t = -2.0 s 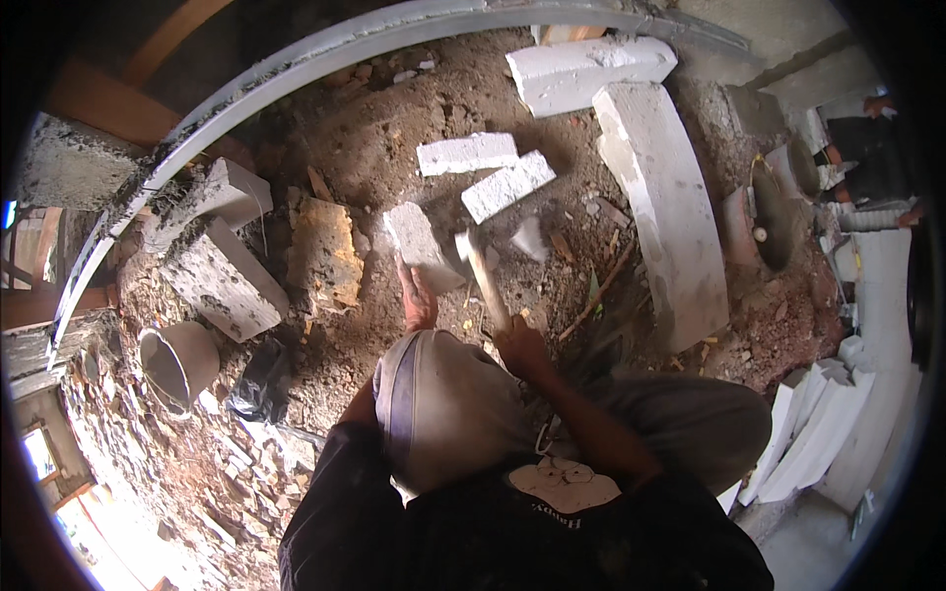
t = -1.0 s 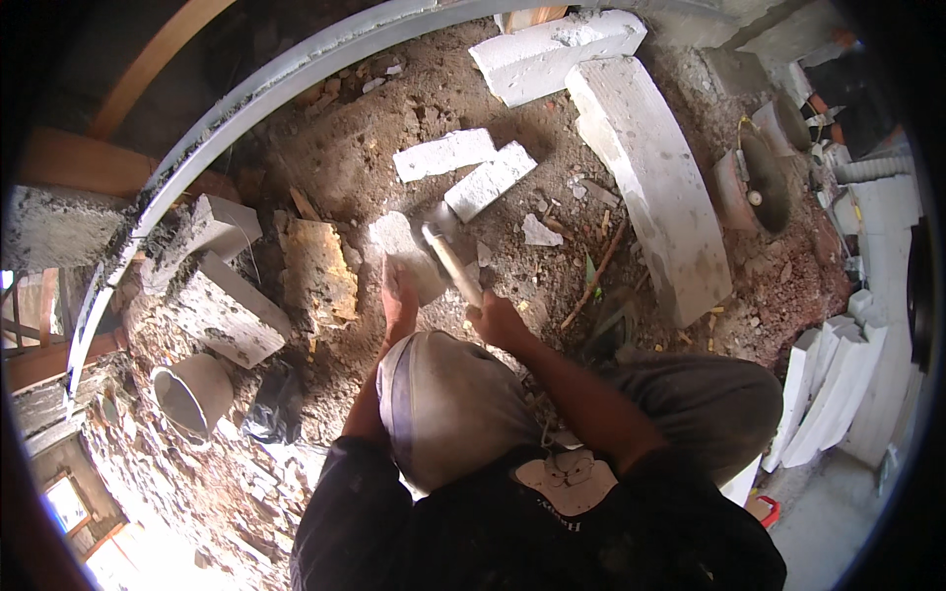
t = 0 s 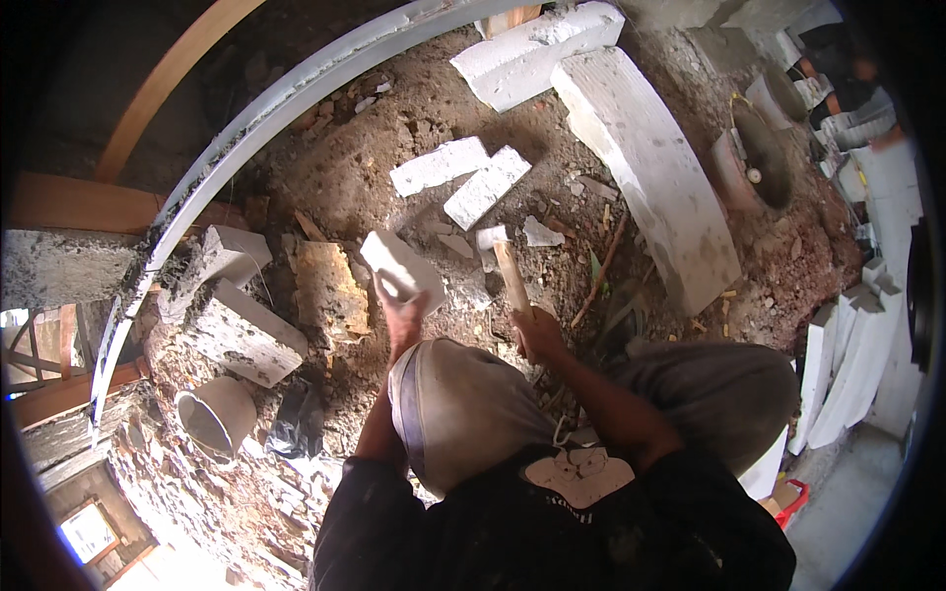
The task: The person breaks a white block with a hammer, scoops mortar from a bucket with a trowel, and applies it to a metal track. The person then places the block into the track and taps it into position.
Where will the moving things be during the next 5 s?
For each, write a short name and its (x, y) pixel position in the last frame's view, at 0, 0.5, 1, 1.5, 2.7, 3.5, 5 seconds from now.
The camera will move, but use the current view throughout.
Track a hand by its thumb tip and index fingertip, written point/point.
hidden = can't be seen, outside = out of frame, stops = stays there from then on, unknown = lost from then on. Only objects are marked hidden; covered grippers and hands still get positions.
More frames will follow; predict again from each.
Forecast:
small white block piece: (402, 267) (385, 283) (376, 282) (386, 281) (382, 288) (377, 285) (374, 271)
wooden-handled hammer: (510, 276) (456, 266) (425, 281) (453, 283) (465, 253) (441, 275) (488, 284)
left hand: (422, 288)/(386, 274) (342, 260)/(371, 270) (396, 298)/(355, 269) (392, 300)/(362, 267) (383, 312)/(357, 279) (376, 305)/(349, 271) (338, 263)/(347, 273)
right hand: (512, 314)/(517, 321) (479, 318)/(488, 310) (461, 323)/(478, 310) (478, 321)/(491, 313) (465, 322)/(470, 307) (469, 316)/(483, 310) (502, 318)/(511, 326)

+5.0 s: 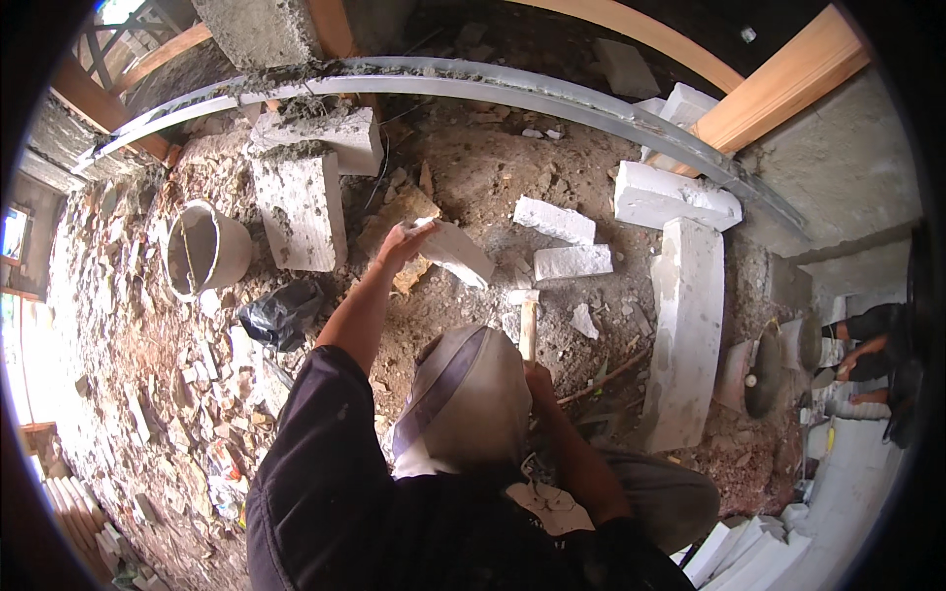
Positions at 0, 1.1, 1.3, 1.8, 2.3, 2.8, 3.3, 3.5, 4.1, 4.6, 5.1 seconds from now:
small white block piece: (455, 253) (472, 282) (472, 284) (469, 283) (463, 281) (450, 263) (458, 234) stops
wooden-handled hammer: (528, 328) (517, 301) (514, 293) (499, 290) (522, 288) (524, 315) (524, 315) (524, 315) (524, 315) hidden hidden
left hand: (434, 224)/(427, 238) (470, 319)/(471, 316) (463, 312)/(463, 305) (460, 308)/(458, 303) (463, 305)/(451, 280) (452, 287)/(437, 249) (455, 209)/(440, 187) (548, 138)/(539, 115) (603, 77)/(578, 89) stops
right hand: (517, 360)/(515, 371) (503, 344)/(512, 352) (503, 339)/(513, 349) (491, 324)/(505, 328) (521, 327)/(536, 320) (626, 312)/(632, 298) (735, 352)/(747, 346) (699, 345)/(715, 338) (676, 346)/(696, 338) (666, 354)/(690, 347) (671, 352)/(691, 345)

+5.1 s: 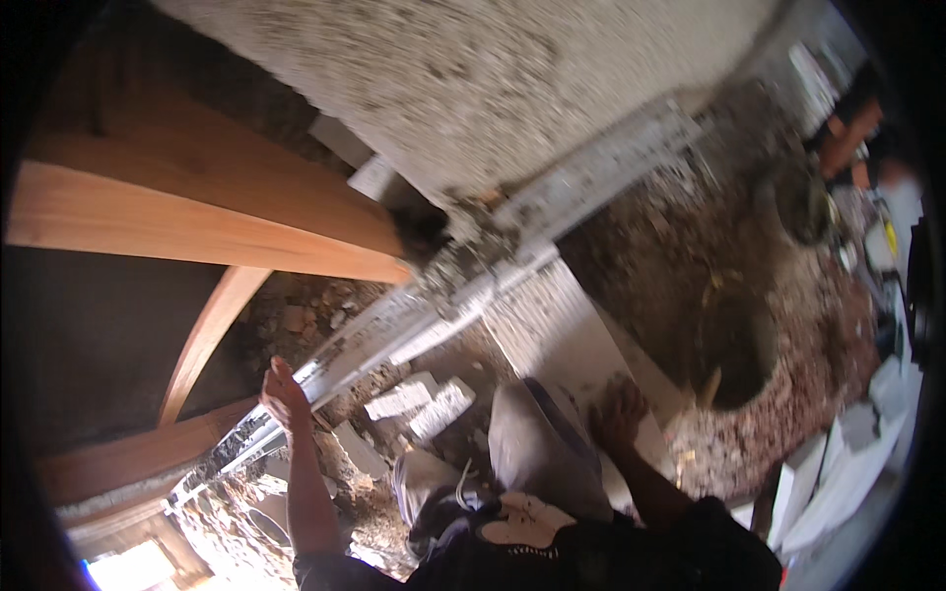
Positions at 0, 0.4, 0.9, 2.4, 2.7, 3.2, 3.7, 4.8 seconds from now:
wooden-handled trowel: (711, 384) (711, 384) (711, 384) (731, 373) (728, 373) (721, 367) (715, 358) (712, 347)
left hand: (275, 358)/(285, 373) (274, 345)/(278, 360) (272, 331)/(271, 343) (278, 338)/(283, 357) stops
right hand: (593, 408)/(615, 383) (590, 400)/(611, 377) (724, 398)/(732, 390) (727, 411)/(730, 406) (731, 408)/(731, 405) (721, 397)/(718, 388) (731, 376)/(718, 374) (708, 381)/(712, 376)

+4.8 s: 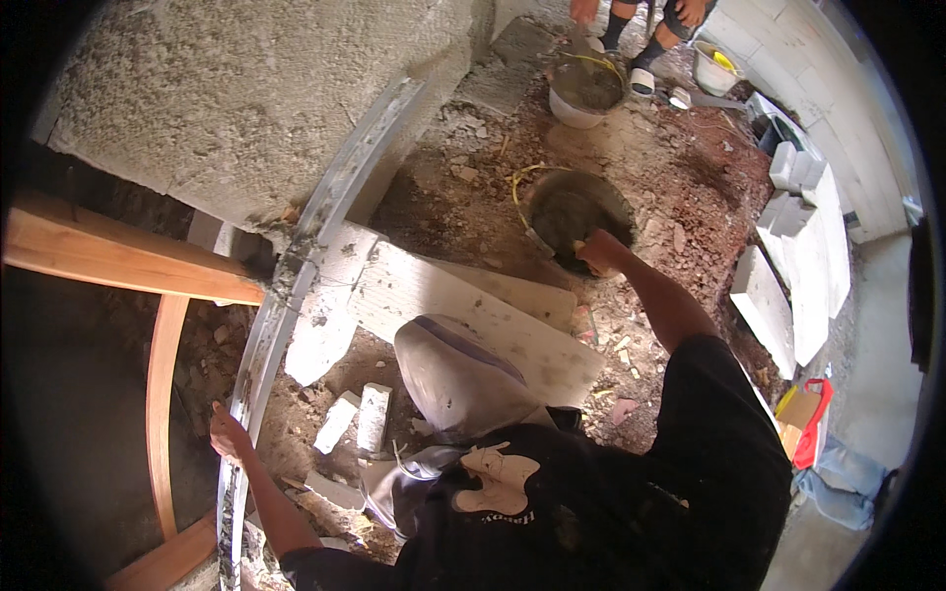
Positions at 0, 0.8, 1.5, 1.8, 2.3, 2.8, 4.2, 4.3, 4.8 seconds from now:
wooden-handled trowel: (573, 239) (460, 250) (324, 229) (560, 222) (583, 238) (554, 230) (596, 225) (592, 231) (598, 226)
right hand: (590, 269)/(590, 262) (514, 288)/(507, 288) (384, 297)/(376, 258) (588, 266)/(592, 248) (593, 262)/(596, 262) (583, 258)/(580, 260) (613, 248)/(618, 244) (597, 256)/(602, 253) (615, 249)/(616, 248)

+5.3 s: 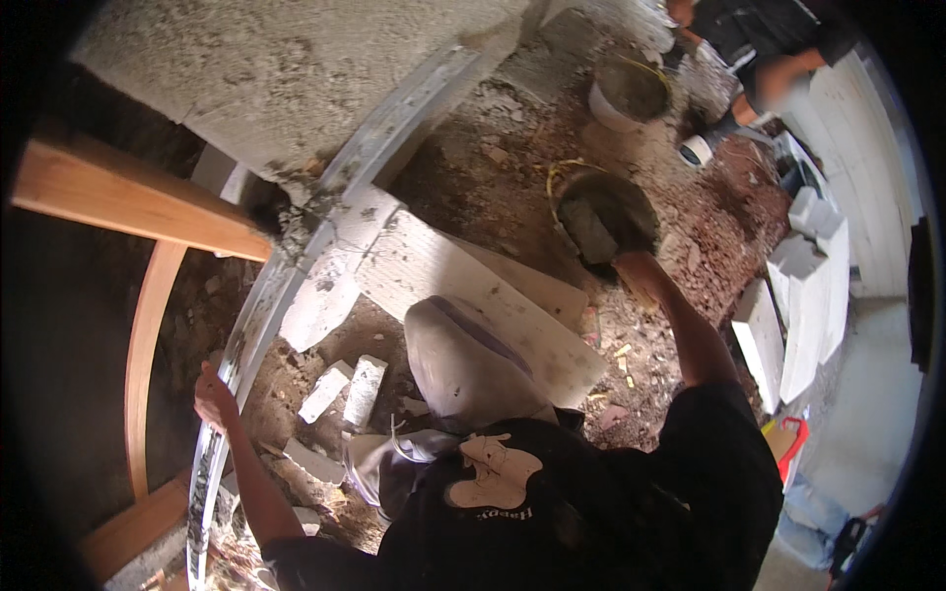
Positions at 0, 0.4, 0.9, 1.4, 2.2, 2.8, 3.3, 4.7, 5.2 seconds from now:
wooden-handled trowel: (594, 239) (531, 215) (303, 192) (626, 220) (594, 233) (404, 197) (348, 206) (616, 221) (603, 245)
right hand: (617, 267)/(617, 273) (573, 251)/(567, 248) (361, 227)/(352, 200) (633, 256)/(637, 252) (614, 258)/(614, 265) (475, 246)/(464, 234) (419, 236)/(401, 208) (640, 244)/(642, 239) (612, 265)/(616, 269)

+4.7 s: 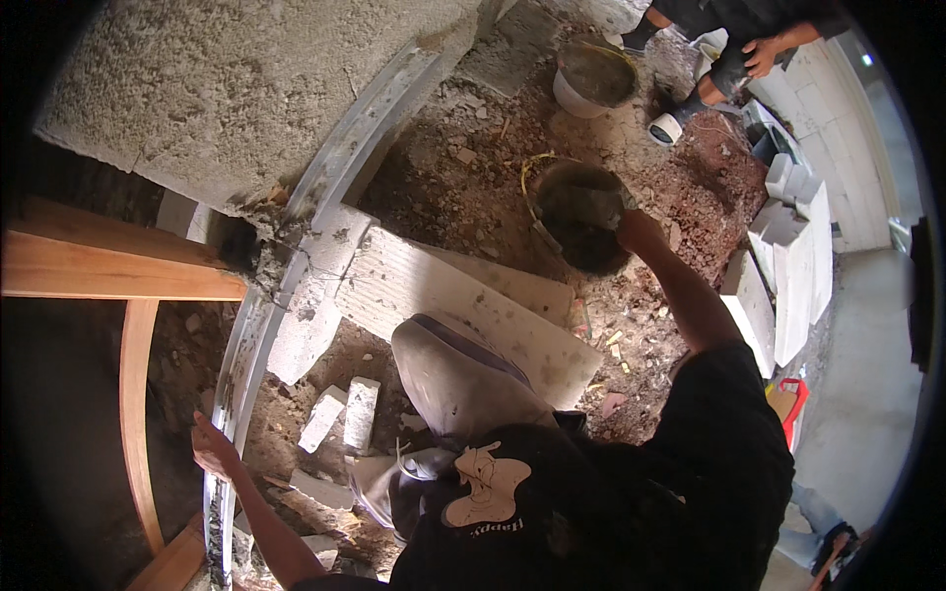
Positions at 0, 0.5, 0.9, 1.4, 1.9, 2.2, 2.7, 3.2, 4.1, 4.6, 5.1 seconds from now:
wooden-handled trowel: (594, 210) (583, 235) (585, 237) (583, 226) (420, 209) (266, 233) (439, 198) (593, 220) (531, 193) (268, 231) (250, 227)
right hand: (621, 231)/(622, 226) (594, 254)/(599, 258) (604, 258)/(604, 265) (602, 254)/(607, 263) (483, 261)/(476, 253) (322, 282)/(315, 251) (467, 267)/(475, 243) (596, 237)/(597, 234) (568, 244)/(558, 233) (326, 285)/(316, 253) (306, 253)/(301, 245)

